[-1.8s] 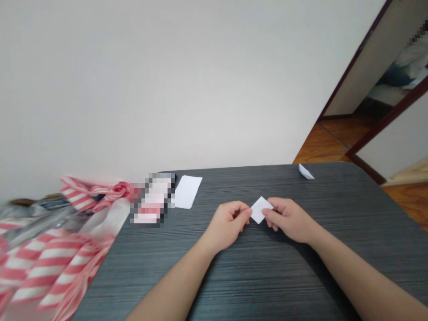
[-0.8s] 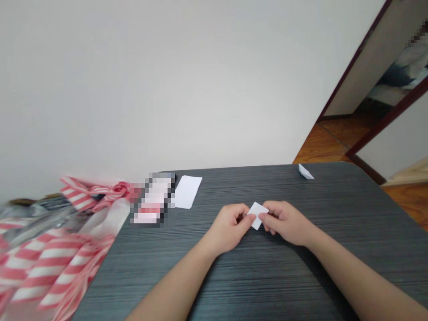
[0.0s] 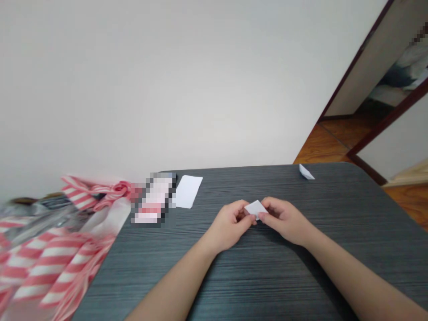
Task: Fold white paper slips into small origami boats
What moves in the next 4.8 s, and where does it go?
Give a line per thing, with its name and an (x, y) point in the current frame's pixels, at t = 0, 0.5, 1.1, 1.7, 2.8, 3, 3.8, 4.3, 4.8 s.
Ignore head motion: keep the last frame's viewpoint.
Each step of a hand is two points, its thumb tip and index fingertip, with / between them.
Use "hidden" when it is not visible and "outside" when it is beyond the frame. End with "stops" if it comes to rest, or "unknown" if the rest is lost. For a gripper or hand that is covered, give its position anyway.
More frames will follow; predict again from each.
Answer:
left hand: (256, 218)/(254, 222) (255, 212)/(251, 217) (254, 212)/(251, 218) (255, 215)/(253, 211) (255, 212)/(255, 220) (255, 213)/(258, 220) (254, 214)/(256, 224) stops
right hand: (258, 215)/(258, 217) (260, 214)/(259, 217) (261, 213)/(262, 221) (261, 206)/(263, 215) (261, 211)/(261, 215) (262, 210)/(261, 212) (261, 211)/(262, 220) stops

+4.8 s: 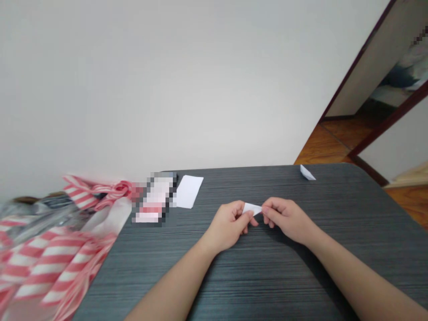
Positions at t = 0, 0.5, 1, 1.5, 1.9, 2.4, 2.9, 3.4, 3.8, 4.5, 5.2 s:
left hand: (255, 213)/(255, 223) (254, 212)/(255, 223) (256, 215)/(256, 226) (255, 218)/(255, 230) (255, 214)/(254, 229) (254, 213)/(252, 226) (256, 213)/(252, 226) (252, 208)/(249, 220) stops

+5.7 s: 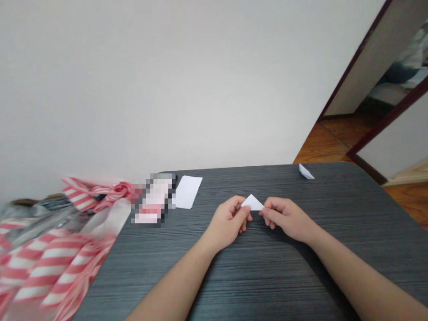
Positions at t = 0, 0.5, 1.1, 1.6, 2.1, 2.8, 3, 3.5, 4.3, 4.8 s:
folded white paper slip: (252, 203) (253, 211) (254, 215) (258, 211) (255, 209) (253, 208) (253, 208) (252, 212) (260, 219) (261, 220)
left hand: (252, 207)/(251, 211) (257, 219)/(259, 205) (246, 201)/(257, 216) (259, 220)/(261, 217) (257, 216)/(257, 208) (257, 212)/(256, 205) (257, 214)/(256, 207) (259, 221)/(250, 213) (256, 215)/(251, 222) (258, 215)/(253, 228)
right hand: (262, 212)/(267, 220) (264, 212)/(268, 221) (263, 209)/(259, 218) (260, 210)/(256, 213) (260, 211)/(252, 211) (261, 209)/(251, 209) (261, 209)/(251, 210) (260, 212)/(259, 213) (259, 213)/(261, 217) (260, 211)/(263, 220)

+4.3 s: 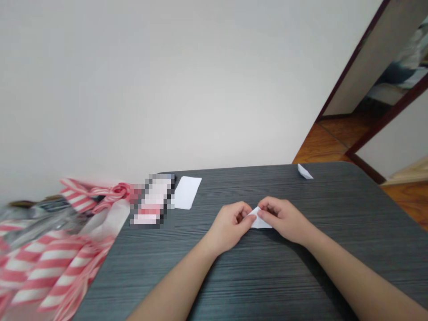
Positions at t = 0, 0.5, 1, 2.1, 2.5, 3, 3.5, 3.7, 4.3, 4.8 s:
folded white paper slip: (259, 219) (260, 220) (261, 223) (259, 214) (260, 212) (257, 208) (256, 207) (256, 207) (254, 214) (253, 215)
left hand: (255, 216)/(251, 222) (257, 216)/(252, 228) (257, 217)/(251, 232) (253, 213)/(250, 228) (253, 211)/(250, 227) (250, 210)/(248, 228) (248, 209)/(246, 228) (249, 209)/(248, 227) (251, 209)/(254, 218) (251, 208)/(250, 219)
right hand: (258, 213)/(260, 217) (259, 211)/(263, 221) (260, 211)/(261, 220) (258, 219)/(260, 228) (259, 220)/(262, 229) (259, 218)/(264, 226) (262, 208)/(267, 225) (262, 208)/(269, 225) (260, 213)/(267, 230) (259, 227)/(260, 216)

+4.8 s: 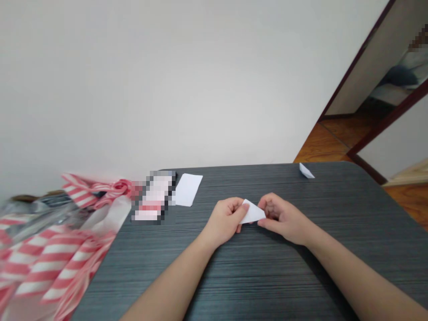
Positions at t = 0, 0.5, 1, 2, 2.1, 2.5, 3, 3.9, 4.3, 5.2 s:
folded white paper slip: (253, 212) (252, 213) (253, 209) (255, 212) (254, 211) (255, 208) (256, 209) (260, 209) (260, 209) (257, 203)
left hand: (251, 205)/(250, 216) (252, 208)/(250, 219) (258, 218)/(257, 216) (255, 211)/(256, 222) (255, 210)/(255, 221) (253, 210)/(253, 225) (254, 209)/(252, 229) (254, 211)/(253, 228) (253, 210)/(252, 226) (247, 202)/(245, 215)
right hand: (259, 224)/(261, 213) (260, 214)/(262, 219) (262, 207)/(264, 213) (257, 215)/(257, 216) (257, 213)/(259, 219) (258, 212)/(262, 219) (258, 214)/(260, 222) (258, 212)/(260, 222) (258, 210)/(262, 221) (263, 204)/(267, 215)

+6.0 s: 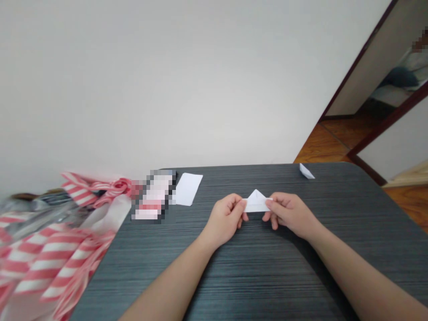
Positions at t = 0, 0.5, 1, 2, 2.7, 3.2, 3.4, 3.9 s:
folded white paper slip: (257, 202) (258, 194) (247, 200) (254, 205) (253, 206) (255, 203) stops
left hand: (247, 201)/(245, 213) (250, 202)/(245, 211) (251, 204)/(250, 216) (247, 201)/(246, 212) (247, 201)/(246, 214) (250, 205)/(253, 217) (256, 213)/(257, 211) (252, 208)/(252, 222)
right hand: (264, 202)/(268, 214) (267, 198)/(265, 205) (257, 218)/(247, 211) (264, 205)/(273, 218) (262, 216)/(256, 212) (264, 208)/(263, 212) (265, 207)/(266, 214) (263, 207)/(258, 198)

